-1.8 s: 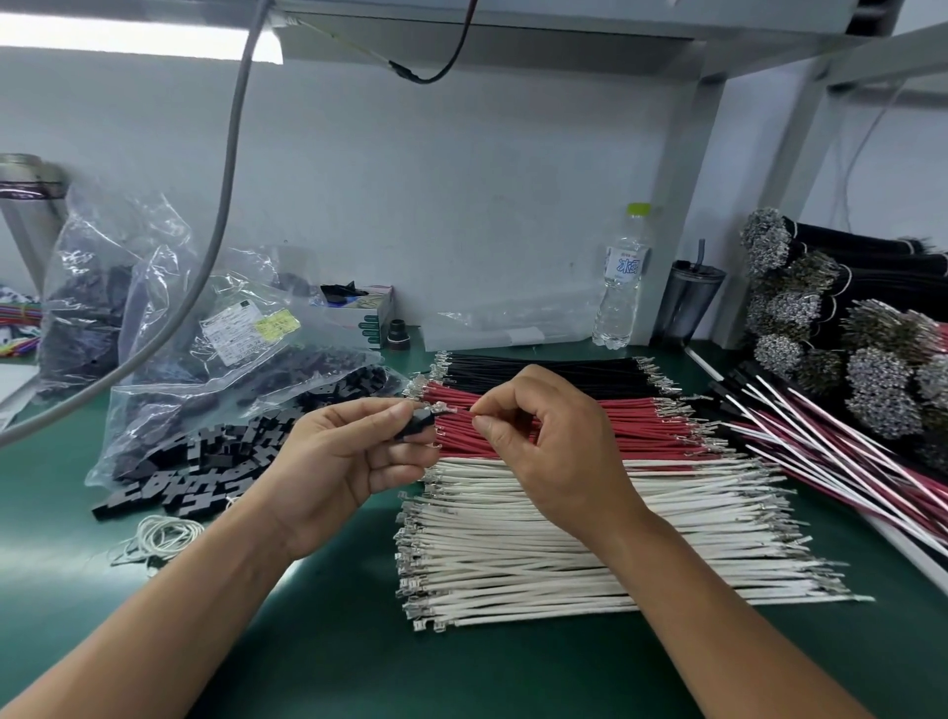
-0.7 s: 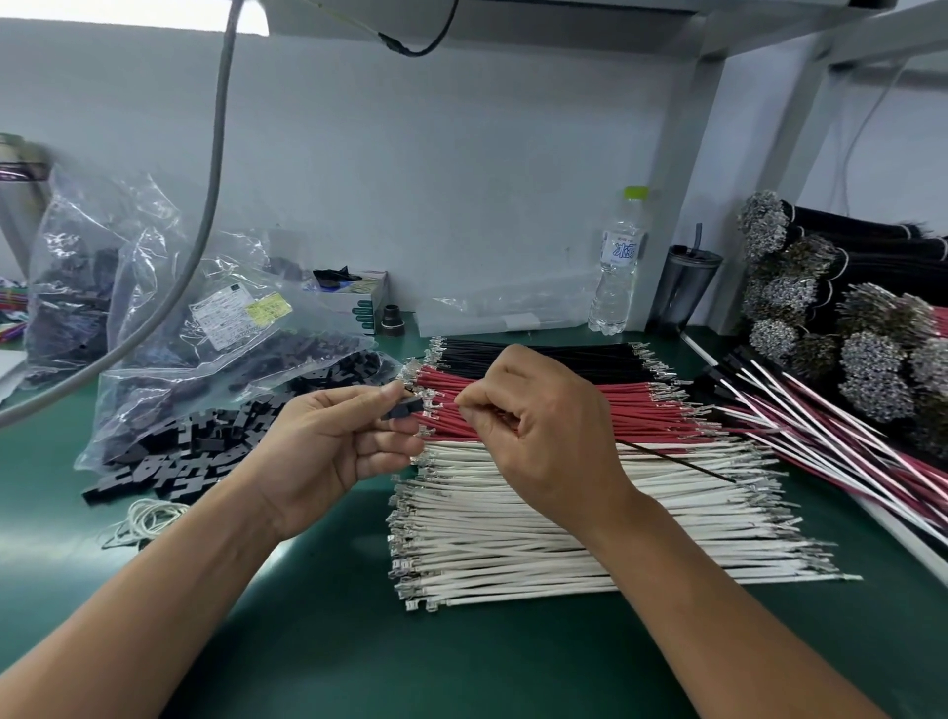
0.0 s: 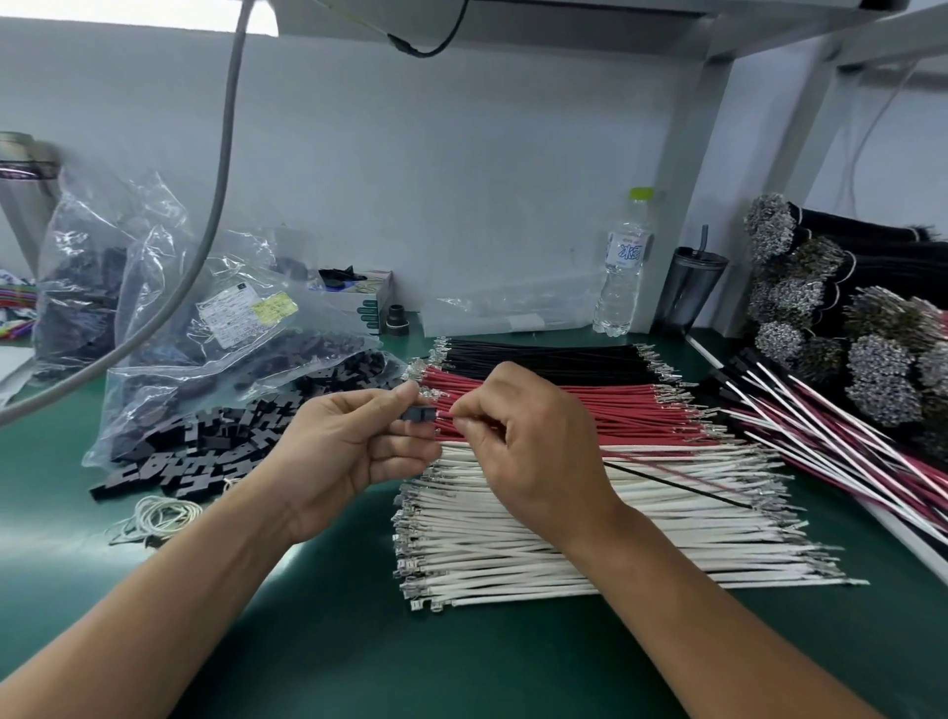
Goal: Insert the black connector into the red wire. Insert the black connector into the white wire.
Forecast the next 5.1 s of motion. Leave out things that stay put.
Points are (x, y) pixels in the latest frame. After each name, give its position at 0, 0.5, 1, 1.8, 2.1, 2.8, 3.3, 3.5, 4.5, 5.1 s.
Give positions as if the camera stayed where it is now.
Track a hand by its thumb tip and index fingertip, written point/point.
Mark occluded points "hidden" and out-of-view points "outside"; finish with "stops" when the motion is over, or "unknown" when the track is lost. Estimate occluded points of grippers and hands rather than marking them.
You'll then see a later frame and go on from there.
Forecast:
black connector with black wire: (416, 411) (422, 420) (437, 413) (424, 408) (419, 401) (428, 421) (430, 423) (434, 427) hidden hidden
red wire: (630, 461) (631, 466) (654, 453) (542, 433) (479, 416) (471, 431) (465, 431) (464, 433) hidden hidden
white wire: hidden hidden hidden (495, 373) (482, 408) (476, 425) (466, 423) (466, 428) hidden hidden
black connector: hidden hidden hidden hidden hidden hidden hidden hidden (322, 432) (332, 405)
left hand: (411, 387)/(431, 408) (432, 437)/(434, 419) (441, 428)/(445, 411) (434, 421)/(437, 401) (432, 417)/(435, 400) (433, 440)/(440, 412) (449, 438)/(451, 429) (451, 445)/(452, 435) (333, 441)/(308, 434) (368, 407)/(359, 405)
right hand: (457, 413)/(457, 417) (463, 422)/(466, 430) (478, 407)/(483, 408) (509, 380)/(497, 379) (491, 415)/(492, 421) (486, 422)/(486, 435) (475, 422)/(483, 429) (473, 426)/(483, 435) (864, 420)/(857, 418) (508, 362)/(492, 358)

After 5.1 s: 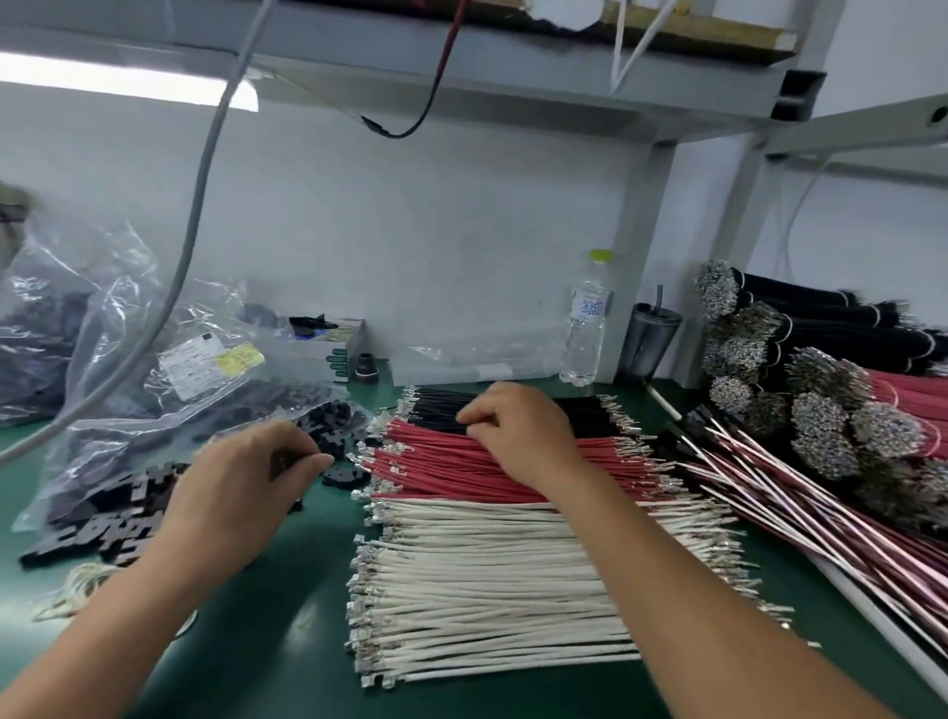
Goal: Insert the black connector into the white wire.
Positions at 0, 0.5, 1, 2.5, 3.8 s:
black connector: (289, 461) (322, 451) (361, 455) (370, 474) (340, 430)
black wire: hidden (471, 400) (429, 442) (441, 473) (419, 403)
left hand: (326, 462)/(317, 460) (336, 463)/(343, 445) (362, 469)/(369, 439) (381, 490)/(386, 458) (340, 436)/(344, 427)
right hand: (470, 416)/(455, 411) (482, 395)/(471, 396) (439, 438)/(443, 443) (415, 470)/(407, 465) (433, 451)/(425, 438)

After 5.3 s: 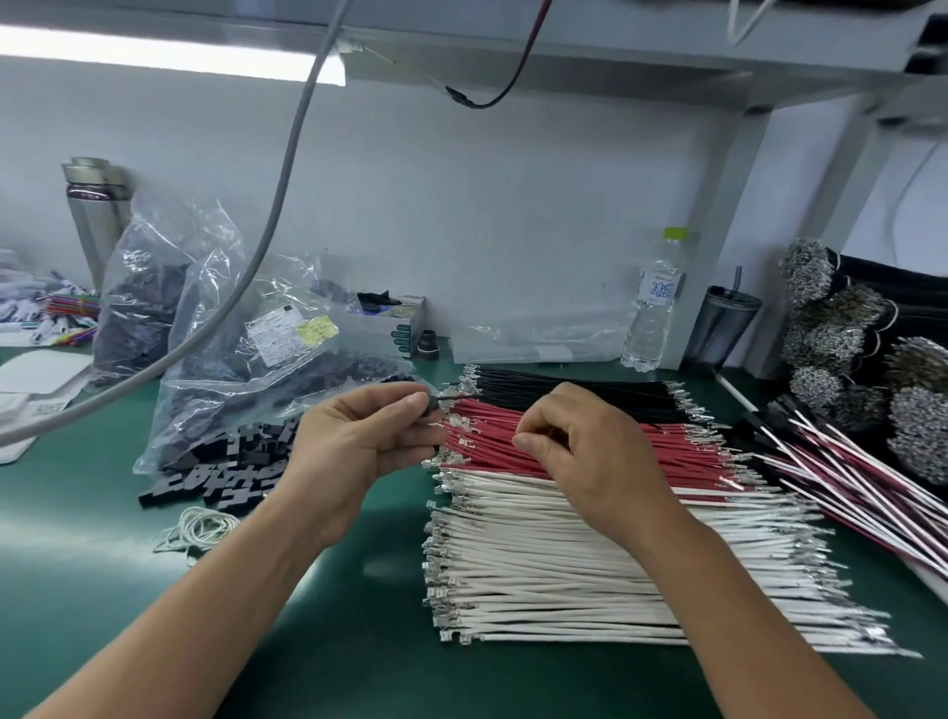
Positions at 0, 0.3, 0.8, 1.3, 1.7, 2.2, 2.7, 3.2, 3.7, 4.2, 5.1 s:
black connector: (427, 402) (432, 406) (442, 417) (452, 437) (457, 425) (456, 439) (453, 438) (453, 435) (454, 437) (456, 449) (465, 461)
black wire: (496, 391) hidden hidden hidden hidden (494, 445) (593, 460) (512, 447) hidden hidden hidden
red wire: (511, 442) (508, 427) (502, 426) (500, 431) (496, 437) (497, 448) (593, 469) hidden hidden hidden (494, 470)
white wire: hidden hidden hidden hidden hidden hidden (500, 575) (515, 442) (501, 446) (493, 453) (496, 466)
left hand: (424, 400)/(430, 392) (426, 407)/(436, 397) (432, 412)/(451, 403) (446, 429)/(459, 425) (464, 438)/(464, 413) (467, 455)/(470, 441) (469, 450)/(467, 436) (466, 453)/(468, 436) (467, 457)/(470, 437) (473, 469)/(474, 444) (481, 479)/(484, 467)
right hand: (512, 435)/(513, 440) (518, 425)/(513, 429) (503, 426)/(508, 428) (504, 427)/(508, 434) (498, 430)/(503, 442) (500, 436)/(510, 446) (492, 560)/(490, 559) (524, 440)/(524, 446) (510, 443)/(509, 448) (500, 452)/(500, 454) (508, 460)/(510, 465)

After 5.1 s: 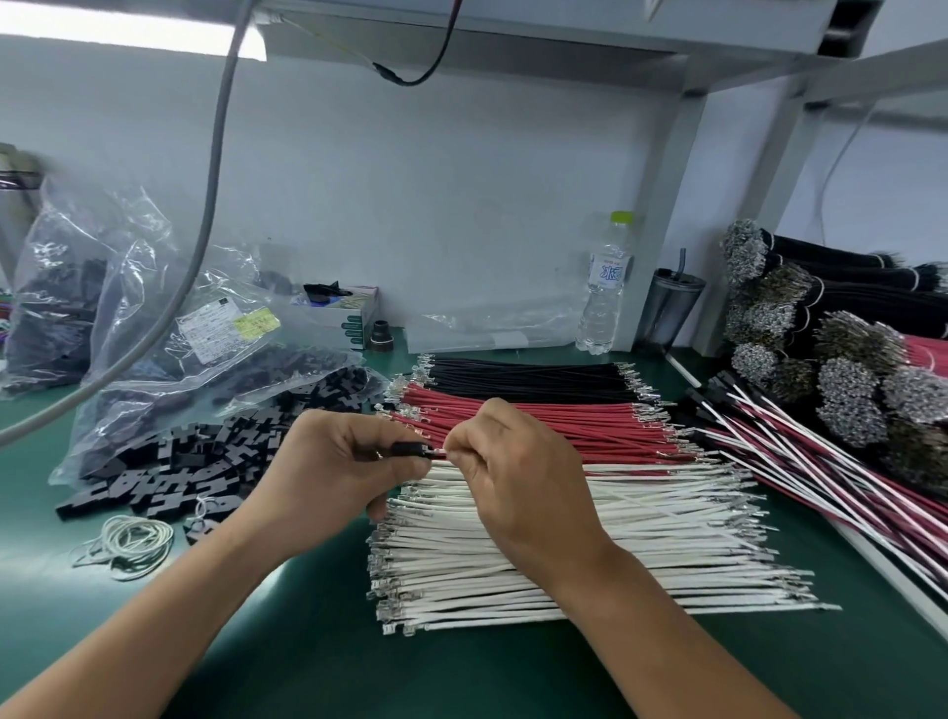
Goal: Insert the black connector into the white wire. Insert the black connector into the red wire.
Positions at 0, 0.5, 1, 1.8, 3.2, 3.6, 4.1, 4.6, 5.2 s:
black connector: (409, 449) (402, 438) (397, 422) hidden hidden hidden hidden hidden hidden
red wire: (438, 457) (439, 447) (433, 430) hidden hidden hidden hidden hidden hidden
white wire: (440, 452) (441, 441) (434, 423) hidden hidden hidden hidden hidden hidden
black connector: hidden hidden hidden (320, 410) (341, 442) (391, 416) (395, 429) (402, 443) (404, 415)
black wire: hidden hidden hidden hidden (478, 341) (481, 407) (475, 424) (464, 438) (453, 411)
left hand: (426, 466)/(428, 454) (420, 458)/(418, 444) (403, 441)/(408, 422) (313, 410)/(330, 401) (344, 436)/(353, 430) (400, 432)/(407, 405) (412, 446)/(417, 418) (418, 458)/(429, 435) (413, 427)/(416, 405)
right hand: (452, 446)/(454, 451) (450, 440)/(456, 443) (449, 417)/(458, 413) (849, 485)/(855, 492) (485, 336)/(474, 336) (474, 409)/(468, 410) (462, 423)/(460, 424) (443, 437)/(441, 438) (451, 404)/(461, 395)

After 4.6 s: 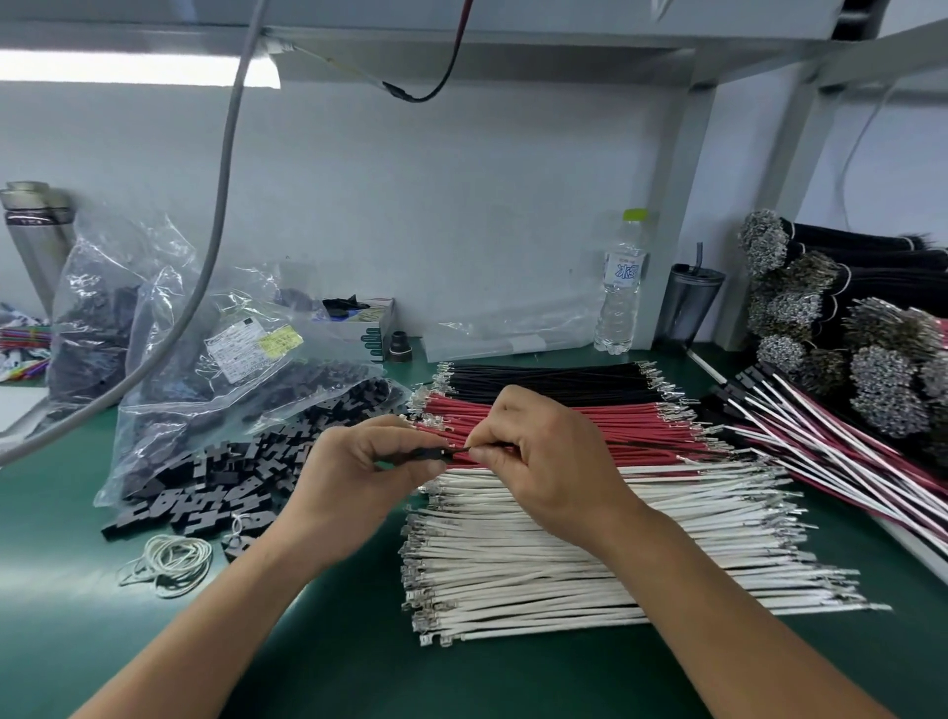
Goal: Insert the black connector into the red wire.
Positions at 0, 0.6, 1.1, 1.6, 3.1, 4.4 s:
black connector: (428, 454) (429, 426) (406, 411) (400, 405) (407, 422) (423, 450)
black wire: (489, 446) (477, 420) (444, 389) (445, 379) hidden hidden
red wire: hidden hidden (494, 431) (491, 421) (646, 463) (666, 467)
left hand: (444, 467)/(454, 444) (439, 438)/(440, 416) (406, 420)/(407, 404) (395, 413)/(401, 400) (400, 423)/(416, 417) (419, 448)/(435, 439)
right hand: (468, 446)/(466, 447) (475, 412)/(484, 403) (490, 423)/(486, 425) (505, 414)/(481, 406) (473, 446)/(477, 446) (471, 429)/(509, 445)

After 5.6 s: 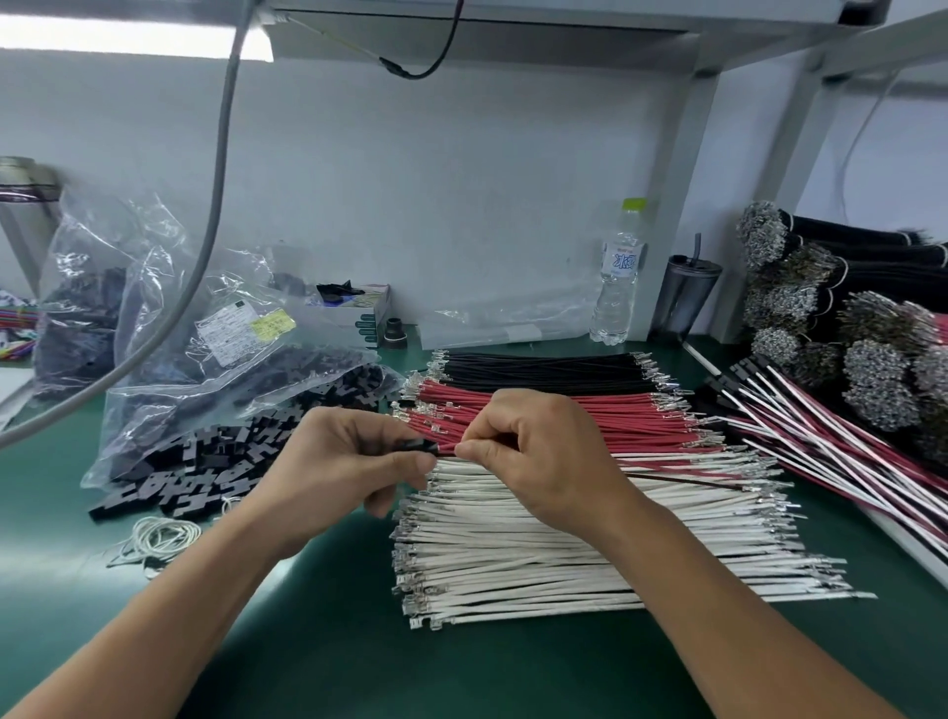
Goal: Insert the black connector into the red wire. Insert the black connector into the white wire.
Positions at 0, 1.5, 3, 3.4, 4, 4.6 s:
black connector: (421, 448) (416, 424) (428, 435) (425, 269) (752, 366) hidden
black wire: (652, 474) hidden (648, 471) (549, 330) hidden hidden
red wire: (637, 467) (650, 467) (641, 468) (549, 328) hidden hidden
white wire: hidden (475, 433) (460, 436) (567, 337) (839, 418) hidden
left hand: (436, 462)/(430, 462) (430, 443)/(434, 422) (446, 453)/(453, 435) (323, 363)/(324, 348) (380, 428)/(388, 423) (370, 424)/(372, 406)
right hand: (452, 443)/(465, 453) (486, 432)/(485, 441) (464, 428)/(479, 437) (571, 343)/(573, 344) (847, 488)/(873, 501) (482, 373)/(471, 358)

